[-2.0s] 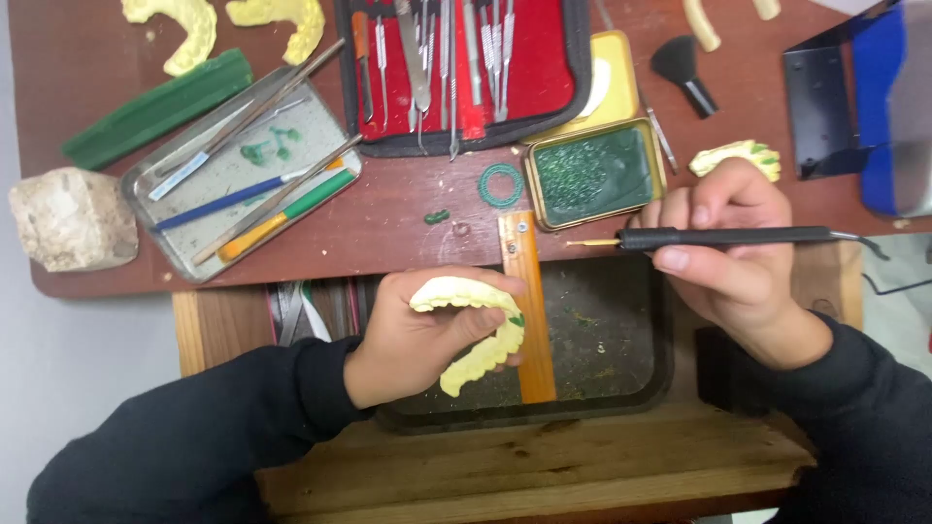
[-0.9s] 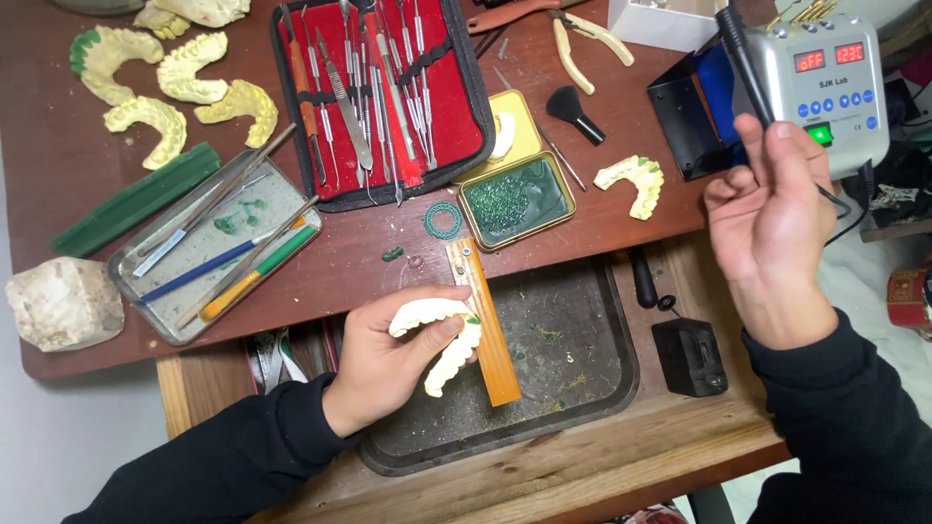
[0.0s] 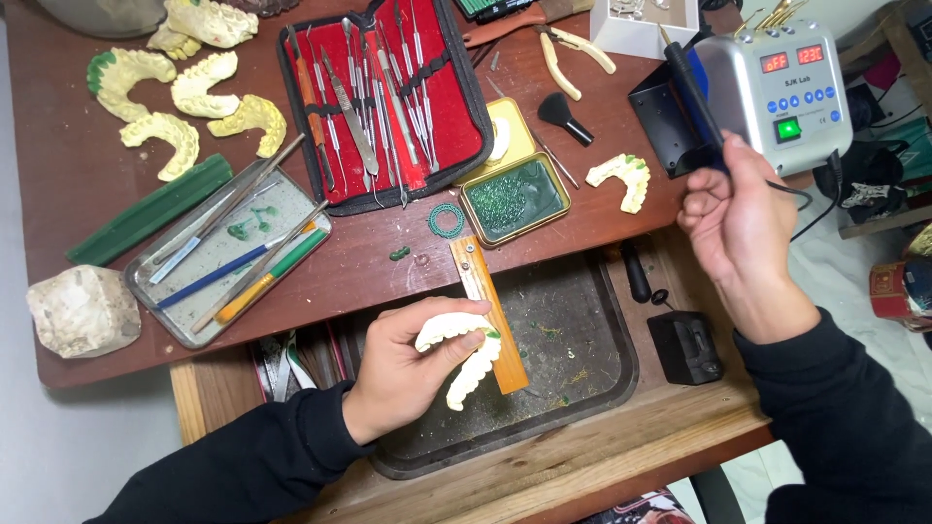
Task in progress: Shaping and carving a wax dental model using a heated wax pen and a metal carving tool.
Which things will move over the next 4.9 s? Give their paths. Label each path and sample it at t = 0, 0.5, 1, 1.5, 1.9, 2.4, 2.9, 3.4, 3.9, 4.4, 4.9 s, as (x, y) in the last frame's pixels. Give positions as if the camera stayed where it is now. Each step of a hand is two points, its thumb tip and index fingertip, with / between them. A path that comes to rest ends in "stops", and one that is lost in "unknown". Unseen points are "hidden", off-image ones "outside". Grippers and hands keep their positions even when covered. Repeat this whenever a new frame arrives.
yellow dental arch model with a green wax tooth: (472, 344) (471, 339) (461, 336) (452, 321) (451, 322) (436, 297) (441, 304) (470, 346) (462, 345) (430, 300) (434, 303)
black electric wax pen: (693, 96) (675, 86) stops
double-ended metal carving tool: (392, 134) (392, 134) (392, 134) (392, 134) (392, 134) (392, 134) (392, 134) (392, 134) (392, 134) (392, 134) (391, 74)
small white open box: (642, 25) (642, 25) (642, 25) outside outside outside stops
left hand: (483, 339)/(486, 311) (482, 335)/(485, 308) (472, 327)/(473, 299) (462, 313)/(463, 286) (461, 310)/(461, 285) (447, 293)/(452, 266) (448, 301)/(442, 271) (462, 324)/(460, 291) (467, 332)/(458, 327) (445, 299)/(450, 266) (442, 297)/(424, 294)
right hand: (731, 139)/(721, 136) (732, 154)/(672, 245) (715, 19)/outside (687, 14)/(685, 11) outside/(678, 4) unknown

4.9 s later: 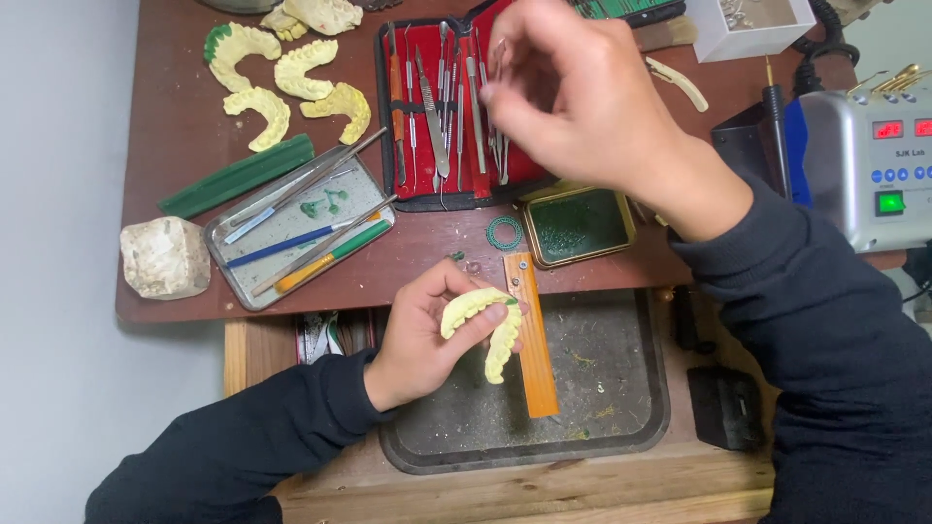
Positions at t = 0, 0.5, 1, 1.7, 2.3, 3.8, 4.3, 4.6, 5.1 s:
yellow dental arch model with a green wax tooth: (491, 319) (471, 311) (501, 354) (497, 357) (496, 357) (503, 379) stops
double-ended metal carving tool: (497, 90) (672, 267) (664, 355) (650, 371) (638, 378) (659, 351) (659, 343) (669, 351) (671, 352)
left hand: (500, 315)/(482, 308) (486, 308)/(486, 278) (493, 349)/(504, 303) (498, 355)/(508, 313) (494, 349)/(510, 317) (513, 367)/(519, 325) (503, 362)/(526, 330) (508, 371)/(524, 327) (504, 364)/(525, 328)
right hand: (498, 85)/(502, 79) (584, 263)/(578, 231) (550, 354)/(567, 346) (548, 364)/(571, 357) (545, 365)/(565, 361) (556, 359)/(581, 355) (558, 362)/(585, 356) (557, 355)/(592, 355) (558, 360)/(593, 356)

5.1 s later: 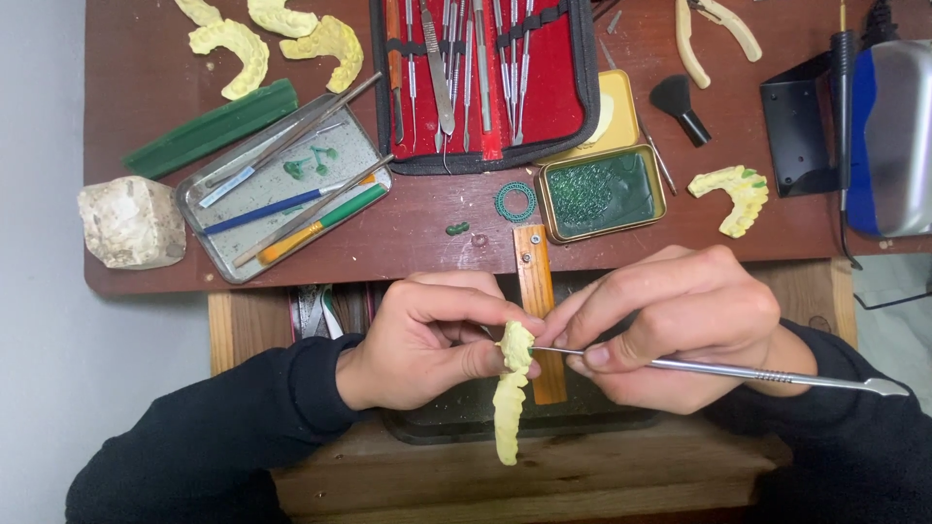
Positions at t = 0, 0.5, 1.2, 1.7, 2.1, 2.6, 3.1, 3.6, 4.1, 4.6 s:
yellow dental arch model with a green wax tooth: (513, 381) (513, 380) (515, 377) (491, 324) (506, 379) (509, 370) (509, 374) (511, 373) (505, 373) (502, 360)
double-ended metal carving tool: (717, 370) (718, 366) (713, 341) (719, 304) (704, 408) (689, 431) (677, 436) (673, 436) (682, 438) (660, 396)
left hand: (510, 362)/(535, 320) (517, 363)/(536, 320) (511, 356)/(541, 319) (511, 309)/(515, 273) (492, 355)/(499, 340) (491, 357)/(492, 360) (478, 360)/(494, 366) (485, 365)/(493, 371) (481, 372)/(488, 374) (500, 392)/(504, 398)
right hand: (574, 366)/(616, 363) (572, 359)/(617, 358) (576, 364)/(608, 353) (608, 316)/(633, 301) (568, 380)/(606, 383) (567, 390)/(590, 394) (572, 398)/(595, 403) (572, 402)/(596, 405) (586, 414)/(582, 395) (529, 404)/(621, 383)

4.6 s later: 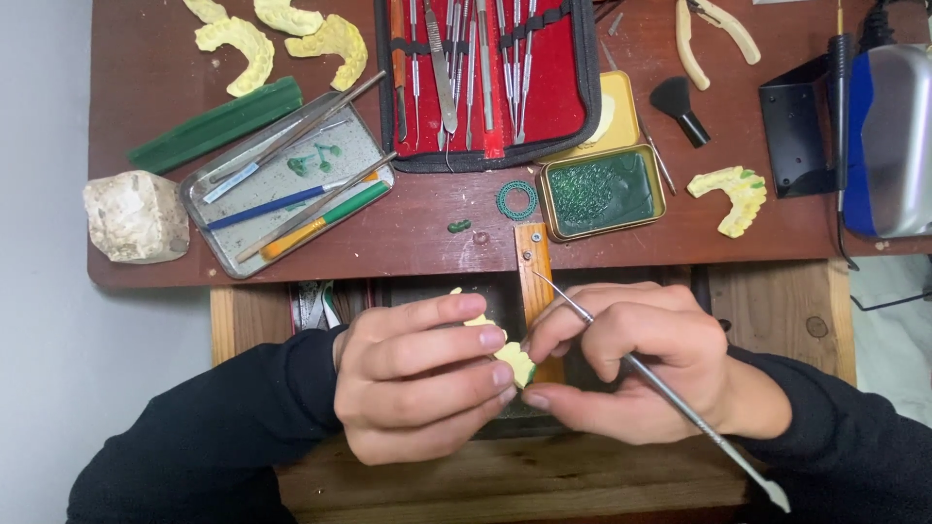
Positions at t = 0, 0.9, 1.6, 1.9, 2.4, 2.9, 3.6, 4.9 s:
yellow dental arch model with a green wax tooth: (505, 354) (516, 327) (519, 334) (519, 336) (520, 333) (516, 321) (535, 325) (517, 317)
double-ended metal carving tool: (661, 389) (718, 397) (720, 388) (723, 389) (730, 376) (678, 351) (641, 374) (715, 341)
left hand: (504, 384)/(507, 391) (502, 341)/(523, 307) (500, 373)/(531, 302) (505, 368)/(531, 299) (510, 368)/(539, 297) (506, 355)/(521, 295) (528, 345)/(553, 322) (532, 381)/(521, 271)
right hand: (532, 397)/(623, 376) (620, 381)/(651, 349) (579, 376)/(622, 378) (571, 378)/(617, 376) (576, 373)/(625, 369) (578, 362)/(627, 343) (562, 354)/(637, 366) (625, 321)/(621, 304)

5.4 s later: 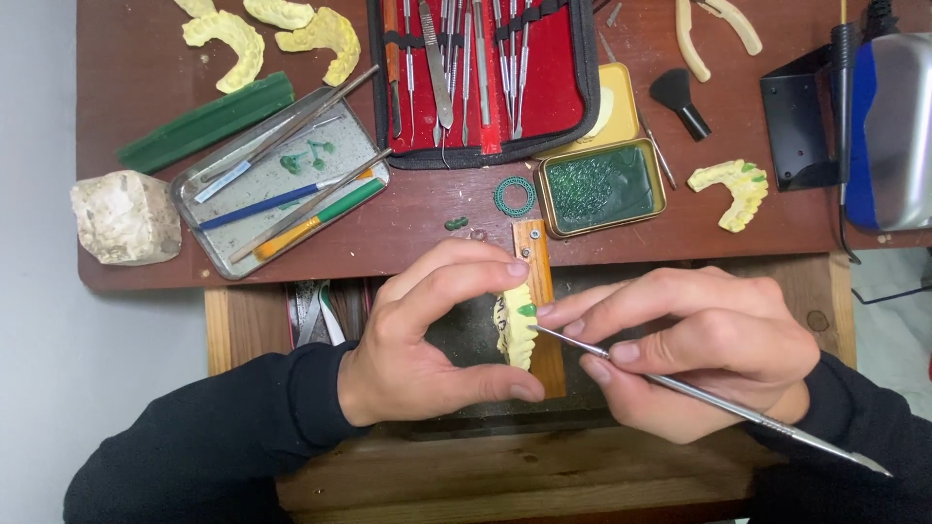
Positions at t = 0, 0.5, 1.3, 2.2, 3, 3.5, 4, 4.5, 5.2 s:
double-ended metal carving tool: (709, 399) (688, 424) (664, 431) (675, 436) (725, 373) (718, 364) (717, 351) (707, 420) (707, 431)
left hand: (534, 399)/(517, 275) (541, 398)/(515, 282) (545, 388)/(522, 284) (541, 385)/(522, 282) (508, 377)/(530, 345) (506, 379)/(529, 346) (500, 371)/(524, 321) (507, 380)/(511, 338) (509, 376)/(513, 345)
right hand: (583, 363)/(626, 367) (587, 359)/(612, 372) (591, 377)/(579, 354) (598, 390)/(579, 351) (591, 373)/(625, 373) (586, 374)/(630, 368) (597, 358)/(636, 347) (584, 402)/(620, 404) (587, 392)/(620, 400)

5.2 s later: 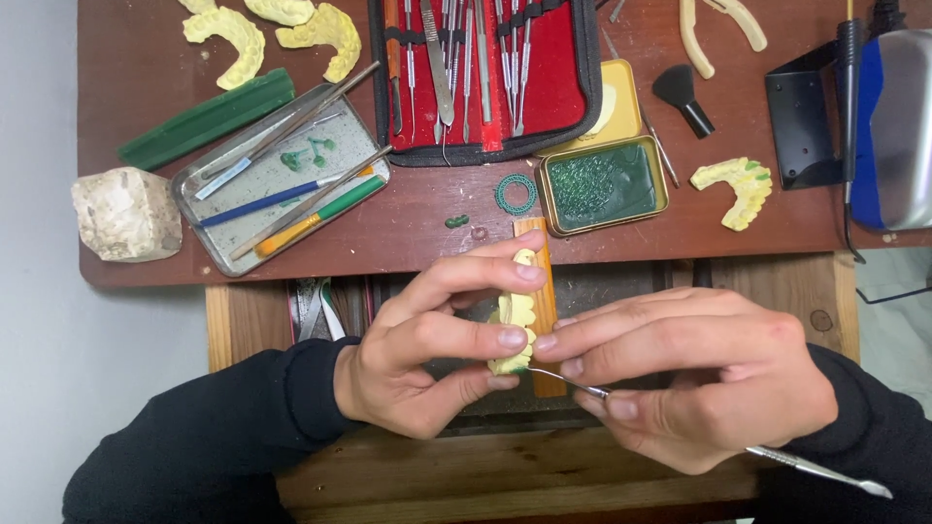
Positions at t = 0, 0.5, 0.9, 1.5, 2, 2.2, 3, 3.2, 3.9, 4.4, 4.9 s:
yellow dental arch model with a green wax tooth: (515, 320) (517, 322) (512, 319) (514, 333) (517, 332) (515, 331) (499, 325) (491, 326) (494, 328) (488, 328) (501, 317)
double-ended metal carving tool: (708, 434) (726, 412) (724, 424) (709, 416) (683, 426) (676, 425) (678, 402) (706, 393) (702, 399) (682, 395) (711, 367)
left hand: (507, 376)/(512, 345) (509, 375)/(516, 347) (525, 382)/(505, 311) (531, 403)/(508, 302) (534, 398)/(510, 301) (535, 396)/(507, 301) (469, 311)/(526, 288) (465, 291)/(526, 304) (487, 285)/(537, 306) (486, 277)/(538, 307) (474, 281)/(525, 292)
right hand: (587, 393)/(620, 401) (597, 394)/(631, 399) (591, 390)/(632, 399) (581, 371)/(613, 384) (595, 383)/(584, 357) (603, 384)/(583, 354) (584, 368)/(580, 343) (580, 352)/(618, 368) (589, 363)/(591, 335) (586, 361)/(591, 340) (578, 340)/(608, 351)

